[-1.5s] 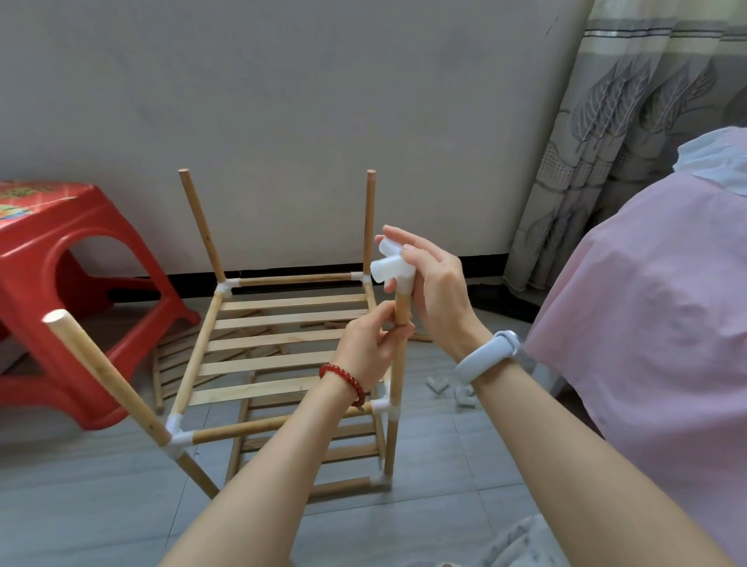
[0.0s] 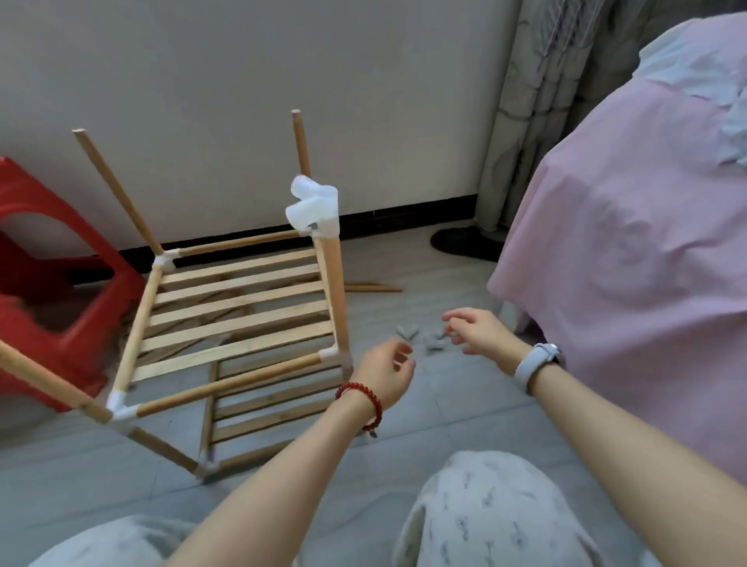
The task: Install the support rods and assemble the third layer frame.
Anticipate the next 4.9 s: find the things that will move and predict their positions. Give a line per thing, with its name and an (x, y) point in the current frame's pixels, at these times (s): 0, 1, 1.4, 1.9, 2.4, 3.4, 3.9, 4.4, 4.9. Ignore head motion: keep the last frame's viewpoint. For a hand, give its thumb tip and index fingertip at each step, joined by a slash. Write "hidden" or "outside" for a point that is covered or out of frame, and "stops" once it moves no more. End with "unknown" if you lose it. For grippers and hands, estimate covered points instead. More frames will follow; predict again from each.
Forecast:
wooden rack frame: (233, 321) (233, 321) (233, 321) (233, 321) (233, 321) (233, 321) (233, 321) (267, 318) (251, 313)
white plastic corner connector: (406, 334) (413, 363) (416, 359) (284, 333) (96, 341) outside outside outside outside
white plastic corner connector: (434, 345) (431, 362) (444, 368) (358, 334) (222, 345) (208, 297) (70, 302) (40, 314) (29, 310)
left hand: (412, 354)/(409, 346) (403, 358)/(405, 354) (416, 362)/(414, 344) (289, 336)/(294, 307) (92, 335)/(85, 315) outside outside outside outside
right hand: (452, 319)/(439, 317) (431, 361)/(431, 345) (442, 375)/(442, 358) (338, 355)/(345, 332) (197, 353)/(218, 330) (175, 271)/(186, 265) outside outside outside

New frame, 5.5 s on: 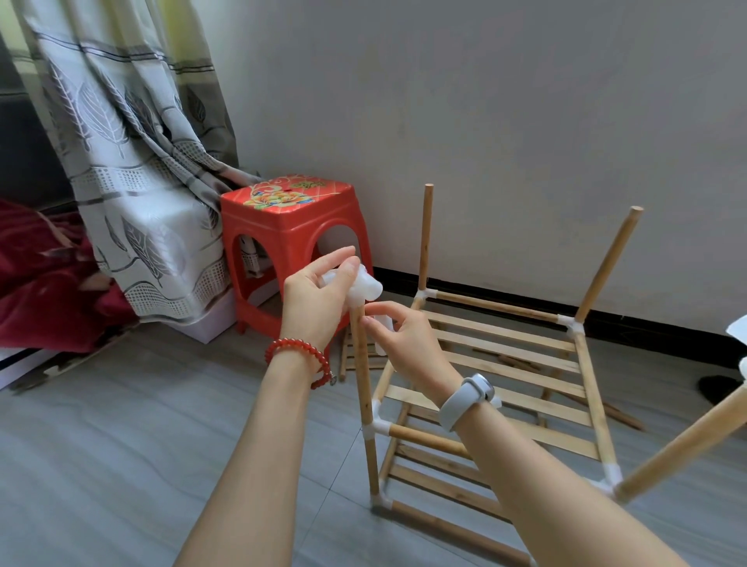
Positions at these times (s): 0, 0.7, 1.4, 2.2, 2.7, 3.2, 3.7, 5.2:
wooden rack frame: (490, 380) (494, 385) (497, 386) (532, 434) (598, 417) (619, 406) (609, 411) (615, 408)
white plastic corner connector: (739, 333) (739, 333) (739, 333) outside outside outside stops
white plastic corner connector: (360, 284) (363, 291) (375, 284) (485, 358) outside outside outside outside
white plastic corner connector: (383, 323) (378, 350) (432, 351) hidden hidden hidden (617, 312) (527, 264)
left hand: (350, 254)/(353, 246) (366, 276)/(365, 265) (364, 288)/(379, 279) (432, 332)/(441, 309) (580, 378)/(585, 365) (608, 349)/(605, 337) (537, 306)/(521, 280) (528, 307)/(524, 294)
right hand: (357, 315)/(352, 311) (356, 347)/(349, 334) (417, 336)/(410, 327) (435, 422)/(441, 423) outside outside (658, 306)/(633, 299) (537, 267)/(528, 264)

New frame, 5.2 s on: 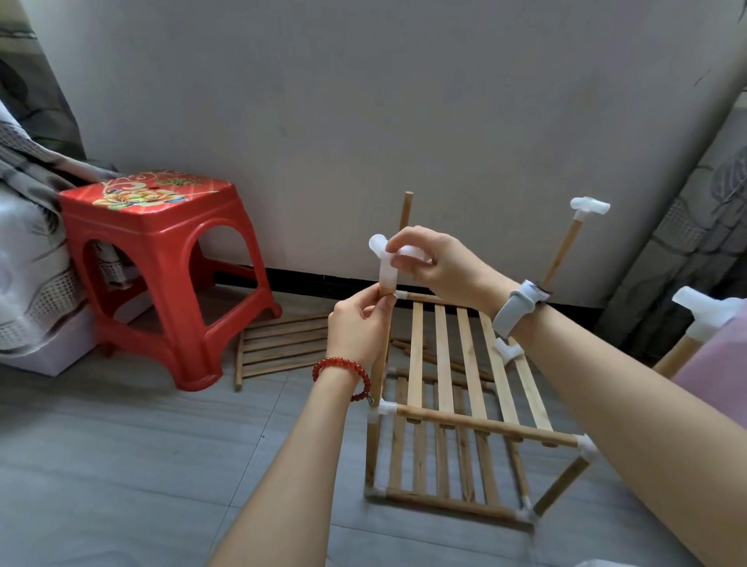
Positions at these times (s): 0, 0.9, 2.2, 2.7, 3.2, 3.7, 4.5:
wooden rack frame: (467, 368) (467, 373) (465, 366) (484, 381) (403, 353) (417, 353) (409, 350)
white plastic corner connector: (588, 207) (588, 207) (588, 207) (578, 211) (429, 188) (425, 191) (397, 192)
white plastic corner connector: (706, 310) (706, 310) (706, 310) (727, 305) (564, 227) (546, 213) (525, 206)
white plastic corner connector: (391, 255) (401, 270) (389, 252) (420, 290) (472, 301) (545, 281) (553, 285)
left hand: (389, 292)/(388, 281) (395, 299)/(397, 283) (389, 342)/(385, 353) (419, 393)/(412, 395) (466, 413)/(467, 402) (519, 388)/(514, 372) (516, 392)/(515, 375)
right hand: (391, 257)/(384, 255) (408, 281)/(402, 235) (466, 356)/(461, 349) (445, 436)/(440, 426) (470, 406)/(445, 401) (504, 421)/(488, 404) (486, 426)/(480, 424)

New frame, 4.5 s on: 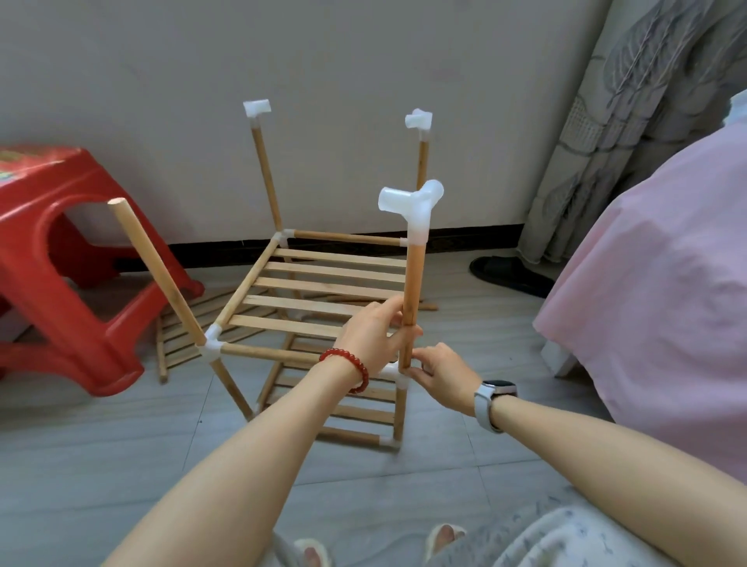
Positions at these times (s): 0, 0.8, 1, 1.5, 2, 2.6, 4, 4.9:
wooden rack frame: (321, 304) (331, 307) (334, 308) (362, 316) (362, 323) (362, 323) (379, 315) (382, 317)
white plastic corner connector: hidden hidden hidden (397, 339) (294, 221) (290, 228) (249, 225) (273, 239)
left hand: (418, 325)/(417, 309) (201, 327)/(158, 307) (217, 318)/(171, 294) (235, 273)/(235, 274) (276, 295)/(286, 306) (278, 293)/(284, 304) (205, 230)/(215, 194) (253, 251)/(251, 227)
right hand: (401, 364)/(397, 363) (313, 355)/(308, 349) (326, 350)/(325, 348) (384, 311)/(376, 307) (291, 225)/(273, 212) (275, 232)/(273, 209) (258, 315)/(243, 312) (260, 329)/(245, 323)

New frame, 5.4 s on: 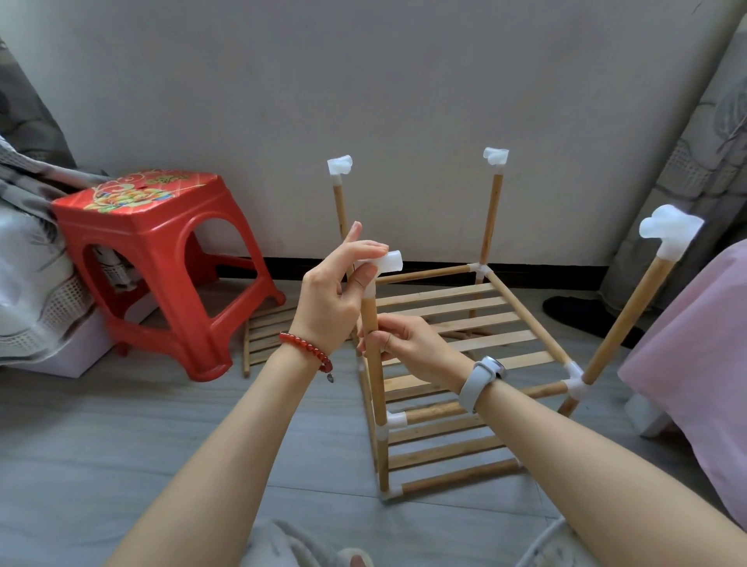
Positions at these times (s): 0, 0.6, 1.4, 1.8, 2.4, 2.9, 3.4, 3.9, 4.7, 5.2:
slatted wooden shelf panel: (271, 333) (271, 333) (271, 333) (271, 333) (271, 333) (236, 337) (243, 349) (203, 358) outside outside
left hand: (368, 267)/(384, 252) (374, 283)/(349, 232) (305, 289)/(296, 244) (156, 387)/(158, 369) (229, 432)/(206, 419) (227, 435)/(207, 424) (227, 437)/(208, 423) (222, 425)/(220, 386) (126, 438)/(128, 442) (86, 286)/(39, 265)
right hand: (366, 332)/(355, 335) (380, 310)/(381, 275) (374, 244)/(354, 222) (244, 368)/(239, 360) (250, 381)/(251, 369) (264, 381)/(263, 377) (269, 404)/(273, 397) (259, 415)/(267, 411) (193, 394)/(200, 377) (161, 206)/(172, 189)

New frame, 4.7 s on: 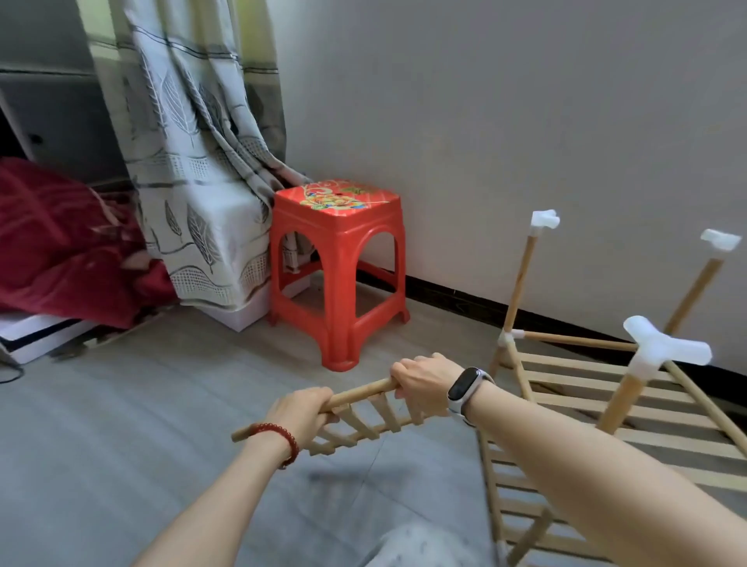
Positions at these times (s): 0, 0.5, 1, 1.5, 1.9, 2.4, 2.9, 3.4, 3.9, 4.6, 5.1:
wooden rack frame: (613, 421) (613, 421) (613, 421) (613, 421) (619, 431) (632, 434) (711, 440) (711, 440) (711, 440) (711, 440) (699, 440)
slatted wooden shelf panel: (356, 421) (395, 259) (651, 207) (688, 257) (647, 252) (644, 276) (606, 224) (631, 208) (673, 182) outside (696, 293)
white plastic corner connector: (659, 348) (659, 348) (659, 348) (659, 348) (675, 337) (608, 304) (635, 307) (635, 307) (635, 307) (644, 310) (629, 313)
left hand: (331, 406)/(334, 411) (409, 285)/(392, 262) outside (718, 323)/(725, 280) (638, 306)/(653, 336) (566, 291)/(588, 301) (692, 166)/(665, 187) (622, 147)/(618, 146) (585, 186)/(577, 184) (552, 270)/(564, 301) (540, 281)/(532, 272)
right hand: (392, 389)/(396, 375) (500, 239)/(499, 225) outside outside outside outside outside outside/(746, 259) outside outside (675, 321)/(669, 318)

